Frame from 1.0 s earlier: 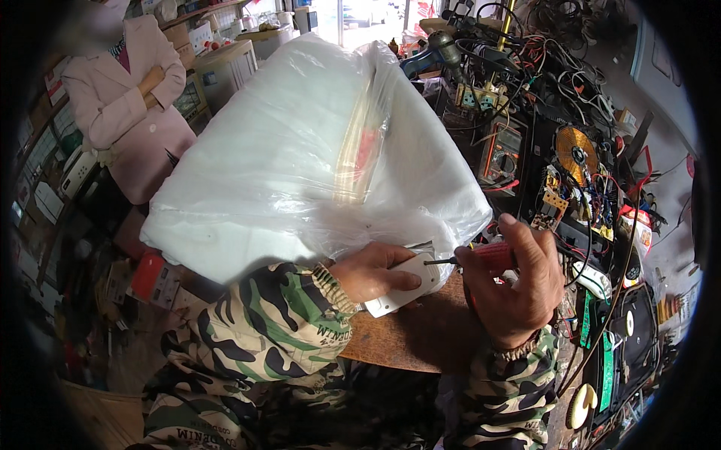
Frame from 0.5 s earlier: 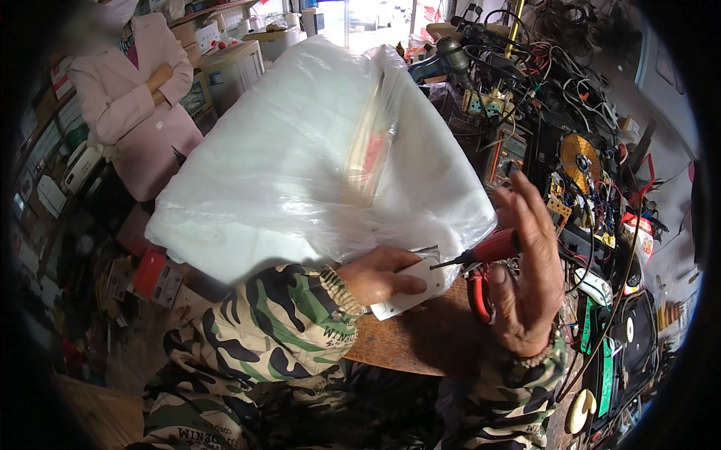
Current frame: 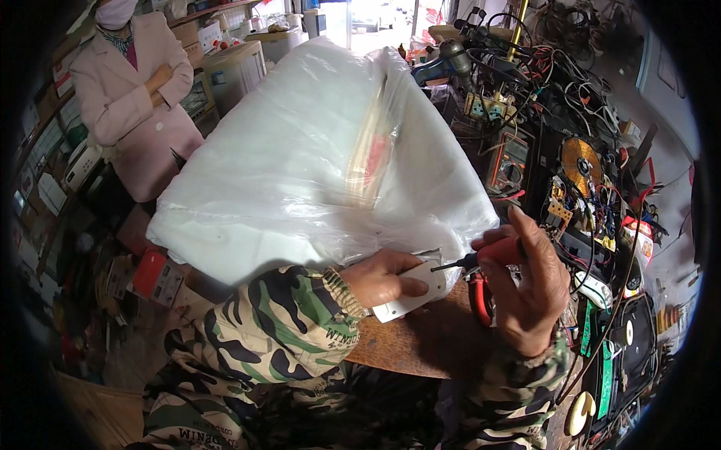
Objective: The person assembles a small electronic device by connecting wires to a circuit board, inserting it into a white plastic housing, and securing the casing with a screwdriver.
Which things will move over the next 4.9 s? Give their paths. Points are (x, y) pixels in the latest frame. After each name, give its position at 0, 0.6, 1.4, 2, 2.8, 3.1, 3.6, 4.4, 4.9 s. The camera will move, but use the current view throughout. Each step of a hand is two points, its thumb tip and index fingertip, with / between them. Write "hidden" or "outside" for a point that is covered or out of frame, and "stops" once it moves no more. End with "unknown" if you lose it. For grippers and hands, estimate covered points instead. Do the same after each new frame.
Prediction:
red-handled screwdriver: (487, 255) (488, 255) (487, 254) (488, 258) (488, 255) (488, 255) (486, 267) (432, 227) (393, 232)
white plastic housing: (413, 290) (413, 289) (412, 291) (412, 290) (414, 293) (412, 293) (410, 292) (413, 296) (424, 314)
left hand: (424, 289)/(431, 283) (423, 289)/(431, 284) (423, 290)/(429, 285) (423, 291)/(428, 286) (422, 294)/(426, 285) (423, 294)/(430, 282) (423, 290)/(428, 285) (429, 298)/(435, 292) (429, 303)/(445, 285)
right hand: (475, 264)/(514, 201) (477, 260)/(518, 199) (480, 253)/(511, 200) (478, 257)/(512, 215) (459, 256)/(502, 222) (467, 253)/(511, 201) (460, 265)/(500, 240) (430, 227)/(432, 222) (389, 239)/(386, 231)

